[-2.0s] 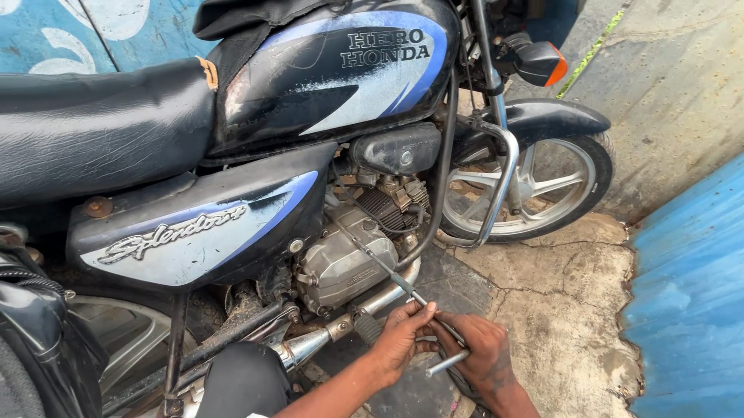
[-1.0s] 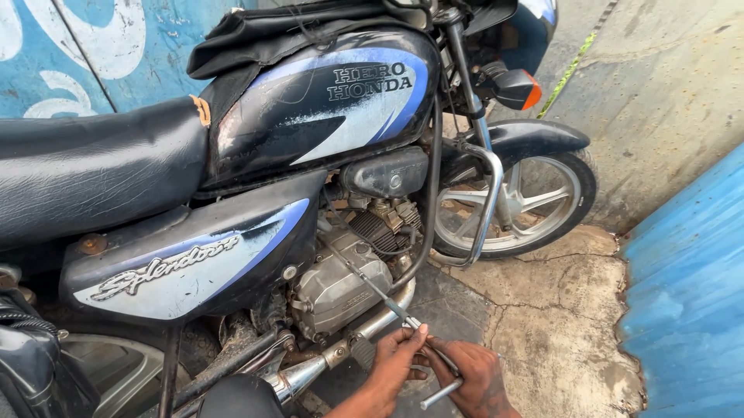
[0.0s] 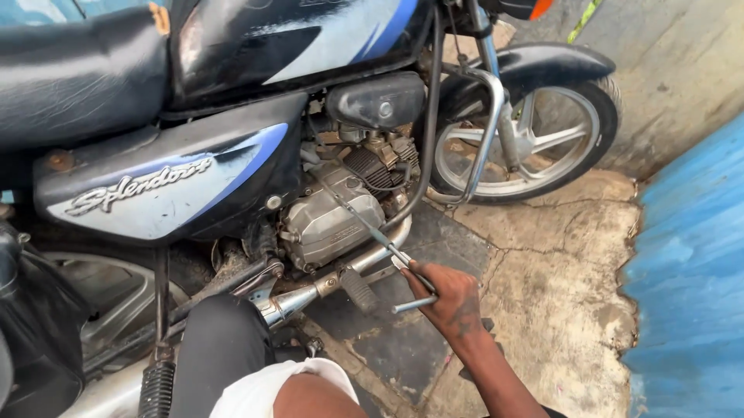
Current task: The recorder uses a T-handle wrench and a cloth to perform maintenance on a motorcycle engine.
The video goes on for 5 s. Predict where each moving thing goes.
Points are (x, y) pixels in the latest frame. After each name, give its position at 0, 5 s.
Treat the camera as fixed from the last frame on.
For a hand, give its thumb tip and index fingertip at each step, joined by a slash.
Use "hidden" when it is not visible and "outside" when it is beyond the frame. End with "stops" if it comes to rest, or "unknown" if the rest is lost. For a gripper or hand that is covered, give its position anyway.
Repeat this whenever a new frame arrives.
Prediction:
metal T-handle wrench: (410, 266) (391, 259)
right hand: (403, 275)/(411, 272) (395, 273)/(395, 267)

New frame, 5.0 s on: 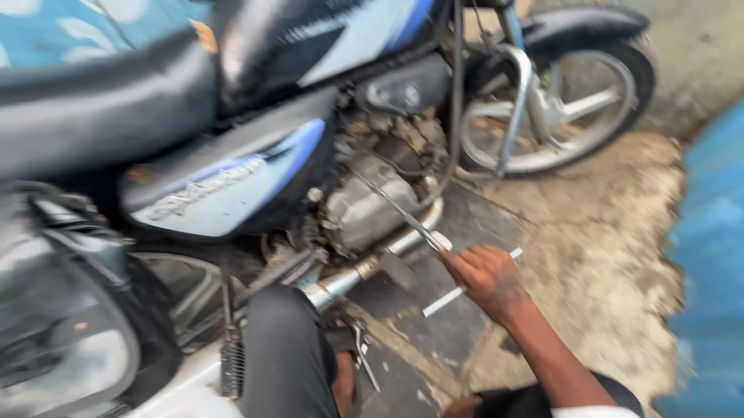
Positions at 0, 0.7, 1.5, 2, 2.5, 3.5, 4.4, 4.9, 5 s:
metal T-handle wrench: (439, 246) (431, 254) (429, 253) (428, 256) (421, 252) (425, 251) stops
right hand: (444, 260)/(444, 253) (431, 268)/(454, 280) (430, 267)/(436, 261) (435, 268)/(446, 266) (455, 298)/(465, 275) (461, 300)/(454, 279) (480, 280)/(472, 266) (455, 290)/(463, 275) (456, 292)/(461, 279)

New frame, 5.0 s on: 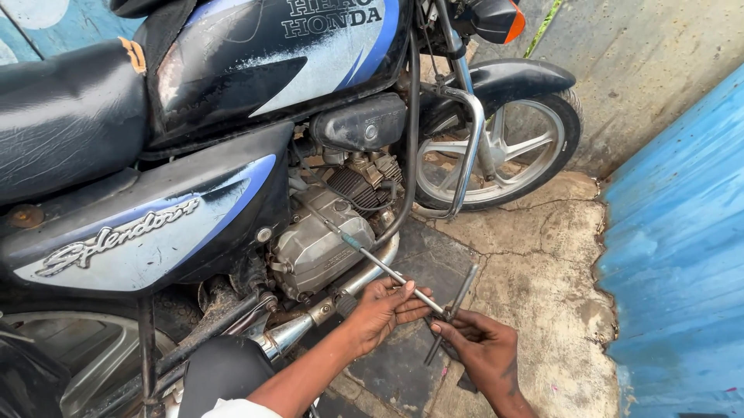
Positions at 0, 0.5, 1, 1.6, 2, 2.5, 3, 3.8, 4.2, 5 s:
right hand: (440, 329)/(444, 315) (453, 329)/(446, 318) (446, 329)/(449, 322) (454, 338)/(442, 316) (447, 319)/(448, 311) (461, 308)/(454, 294) (452, 319)/(446, 304) (455, 327)/(445, 309) (443, 325)/(450, 318) (455, 331)/(443, 315)

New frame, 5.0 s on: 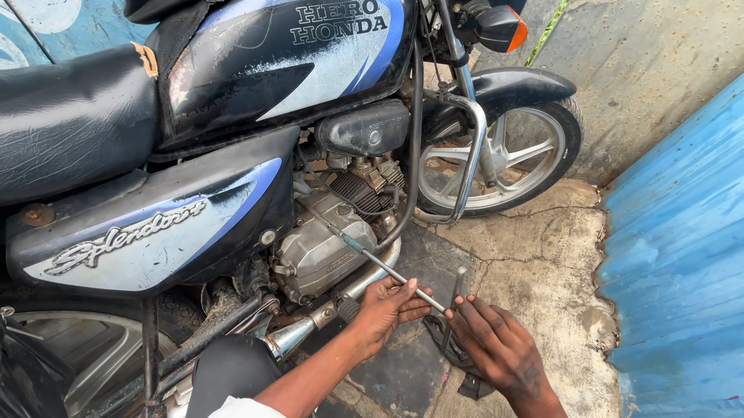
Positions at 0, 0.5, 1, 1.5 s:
right hand: (459, 333)/(447, 317) (454, 327)/(455, 312) (448, 328)/(456, 318) (489, 315)/(471, 302)

